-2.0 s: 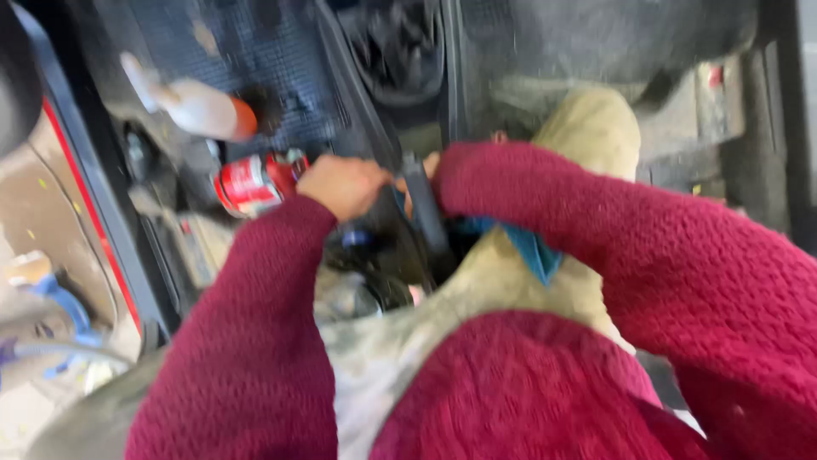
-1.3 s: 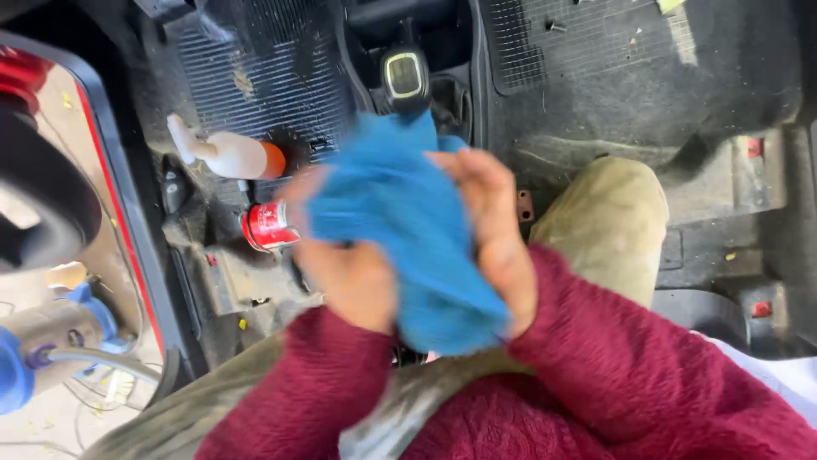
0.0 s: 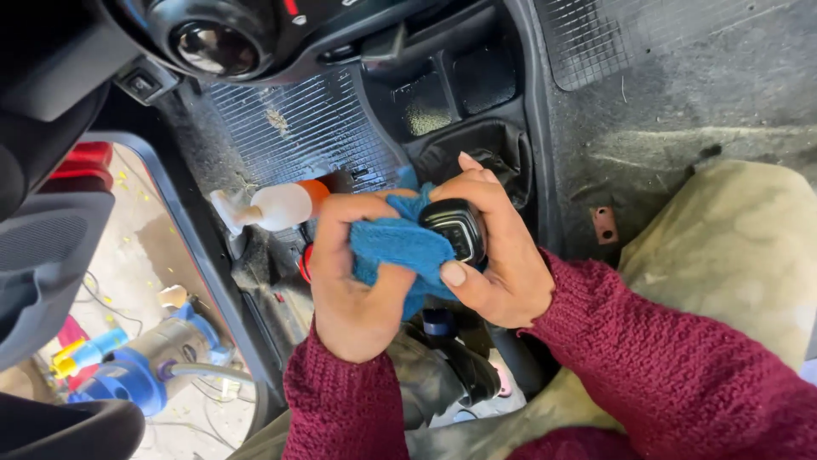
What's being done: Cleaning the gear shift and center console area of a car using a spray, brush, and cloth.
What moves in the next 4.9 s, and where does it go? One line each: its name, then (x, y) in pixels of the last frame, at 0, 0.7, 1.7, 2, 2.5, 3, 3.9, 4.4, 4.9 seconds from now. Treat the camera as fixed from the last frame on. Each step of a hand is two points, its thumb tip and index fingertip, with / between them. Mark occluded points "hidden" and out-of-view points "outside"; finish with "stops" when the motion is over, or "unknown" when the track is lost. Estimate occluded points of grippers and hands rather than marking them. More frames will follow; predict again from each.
blue microfiber cloth: (396, 249) (415, 271) (411, 277) (412, 281) (418, 280) (404, 288) (401, 273) (398, 278) (474, 385)
left hand: (415, 250)/(390, 215) (454, 272)/(446, 252) (444, 290)/(439, 276) (444, 288)/(437, 279) (455, 294)/(451, 280) (448, 306)/(451, 284) (440, 339)/(456, 301) (437, 348)/(455, 304) outside/(548, 450)
right hand: (445, 272)/(447, 191) (445, 291)/(438, 222) (442, 313)/(435, 240) (437, 314)/(431, 244) (444, 318)/(436, 247) (441, 321)/(435, 250) (449, 317)/(431, 259) (447, 309)/(429, 259) (456, 349)/(442, 262)

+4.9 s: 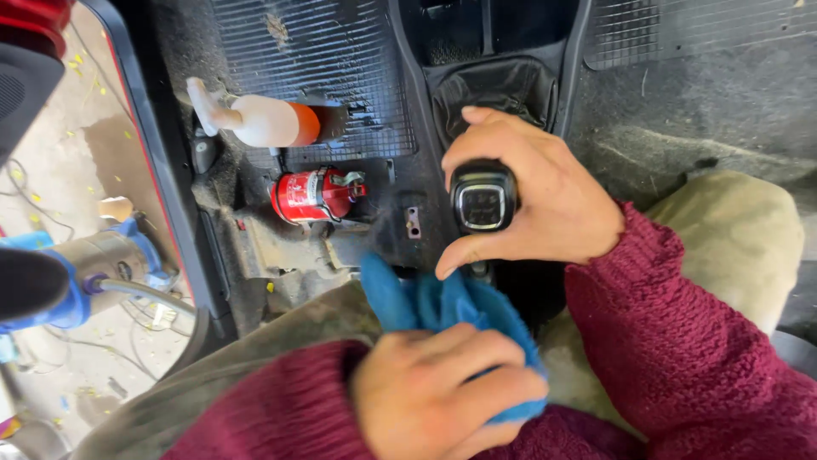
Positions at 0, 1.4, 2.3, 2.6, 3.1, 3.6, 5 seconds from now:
blue microfiber cloth: (453, 319) (475, 208) (481, 339) (461, 240) (497, 204) (487, 187) (493, 163)
spray bottle with orange liquid: (266, 121) (320, 118) (333, 392) (284, 318) (338, 324) (304, 320) (362, 406)
left hand: (509, 425)/(528, 388) (336, 126)/(334, 91) (419, 400)/(382, 363) (357, 262)/(320, 236) (440, 331)/(445, 305) (401, 271)/(381, 250) (437, 296)/(407, 307)
right hand: (444, 274)/(449, 167) (469, 338)/(454, 130) (575, 324)/(561, 310) (488, 161)/(536, 161) (451, 223)/(561, 97) (520, 133)/(533, 113) (413, 228)/(429, 149)

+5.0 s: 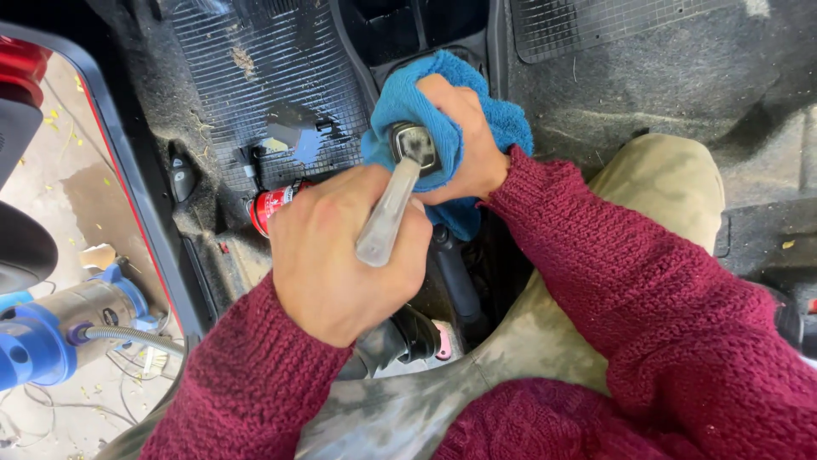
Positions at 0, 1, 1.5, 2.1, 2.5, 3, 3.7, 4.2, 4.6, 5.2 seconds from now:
blue microfiber cloth: (447, 121) (410, 122) (429, 90) (394, 78) (427, 91) (441, 88) (455, 100) (469, 92) (474, 84) (457, 97)
spray bottle with orange liquid: (364, 224) (261, 110) stops
black detailing brush: (249, 169) (249, 169) (249, 169) (249, 169) (249, 169) (191, 154) (238, 81) (418, 78) (263, 31) (280, 93)
left hand: (414, 207)/(390, 223) (242, 72)/(227, 72) (232, 182)/(248, 169) (180, 190)/(186, 188) (212, 183)/(220, 174) (204, 205)/(200, 199) (335, 114)/(298, 68) (336, 181)/(362, 145) (310, 101)/(320, 109) (356, 126)/(330, 107)
right hand: (389, 187)/(395, 113) (393, 124)/(405, 88) (376, 136)/(391, 83) (359, 119)/(362, 80) (374, 117)/(378, 88) (380, 131)/(389, 94) (387, 132)/(398, 79) (394, 136)/(401, 81) (397, 121)/(409, 66) (391, 131)/(401, 80)

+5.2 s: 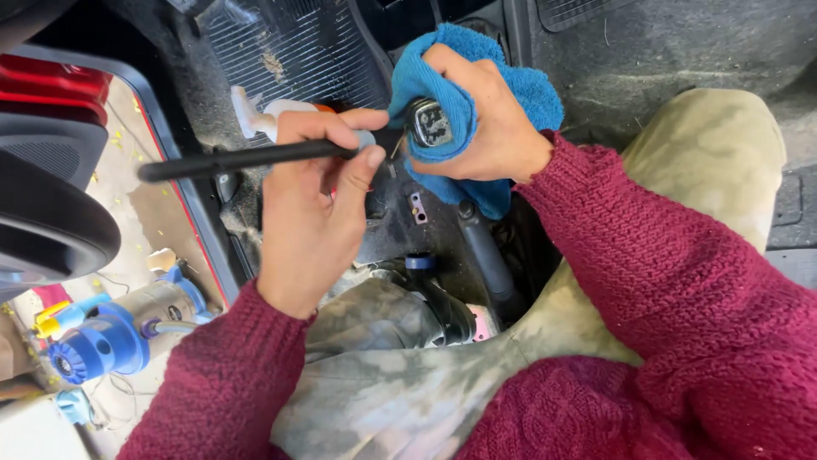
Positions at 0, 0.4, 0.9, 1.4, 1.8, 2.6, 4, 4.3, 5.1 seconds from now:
blue microfiber cloth: (470, 112) (460, 118) (453, 126) (447, 137) (443, 137) (447, 133) (466, 95) (473, 95) (482, 116)
black detailing brush: (274, 153) (268, 105) (315, 113) (302, 128) (242, 101) (306, 365) (395, 243) (420, 258) (393, 247)
left hand: (367, 152)/(339, 137) (312, 130)/(305, 131) (348, 157)/(343, 145) (328, 158)/(323, 134) (269, 108)/(261, 126) (315, 375)/(314, 363) (436, 186)/(435, 167) (428, 200)/(451, 183) (413, 185)/(431, 170)
right hand: (404, 151)/(410, 101) (389, 148)/(406, 104) (389, 154)/(406, 104) (399, 158)/(402, 88) (392, 153)/(399, 105) (404, 141)/(413, 74) (411, 162)/(424, 110) (415, 177)/(422, 88) (408, 172)/(424, 79)

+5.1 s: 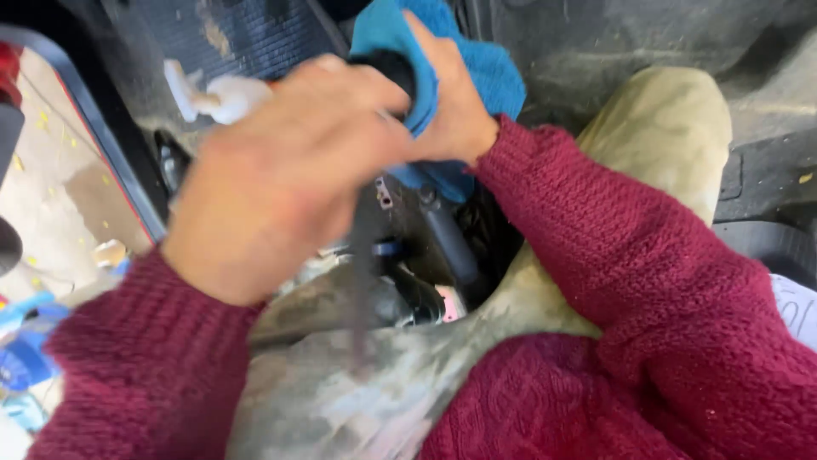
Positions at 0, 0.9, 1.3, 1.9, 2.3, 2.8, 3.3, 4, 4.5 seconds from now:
blue microfiber cloth: (440, 74) (441, 56) (442, 56) (440, 67) (438, 68) (435, 62) (436, 68) (435, 70) (441, 64)
black detailing brush: (364, 224) (360, 230) (397, 259) (369, 263) (376, 267) (254, 48) (240, 83) (249, 133) (274, 202)
left hand: (357, 157)/(371, 139) (366, 184)/(400, 152) (394, 226)/(416, 202) (365, 216)/(413, 201) (363, 207)/(397, 191) (373, 100)/(354, 78) (384, 116)/(364, 97) (349, 130)/(358, 87) (375, 133)/(375, 122)
right hand: (367, 143)/(372, 35) (361, 125)/(367, 59) (354, 136)/(365, 68) (364, 148)/(366, 64) (357, 143)/(369, 81) (358, 154)/(369, 69) (358, 151)/(368, 76) (361, 153)/(375, 55) (364, 157)/(377, 42)

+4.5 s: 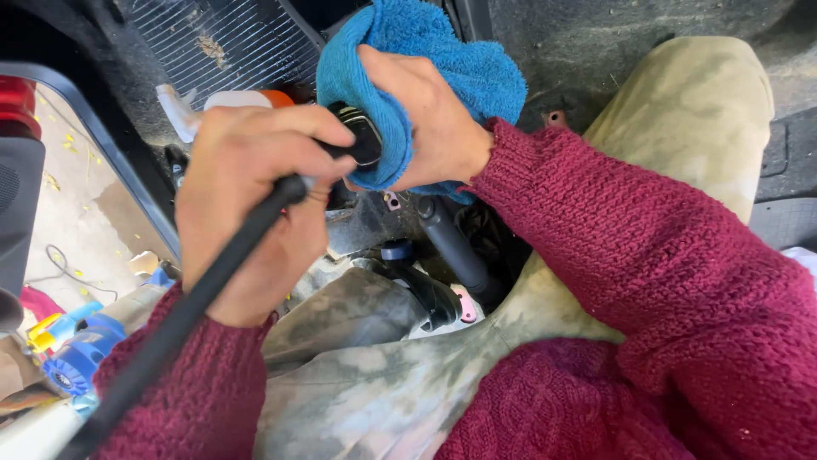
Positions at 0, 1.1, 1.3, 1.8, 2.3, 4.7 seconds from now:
blue microfiber cloth: (421, 74) (427, 55) (428, 55) (426, 60) (422, 58) (482, 18)
black detailing brush: (236, 249) (322, 241) (354, 263) (369, 259) (389, 269) (366, 204)
left hand: (347, 161)/(337, 156) (365, 162)/(342, 137) (380, 157)/(380, 151) (371, 156)/(376, 148) (365, 174)/(366, 175) (360, 221)/(356, 206)
right hand: (349, 178)/(347, 59) (336, 159)/(345, 86) (337, 161)/(350, 79) (347, 170)/(353, 86) (340, 169)/(340, 77) outside

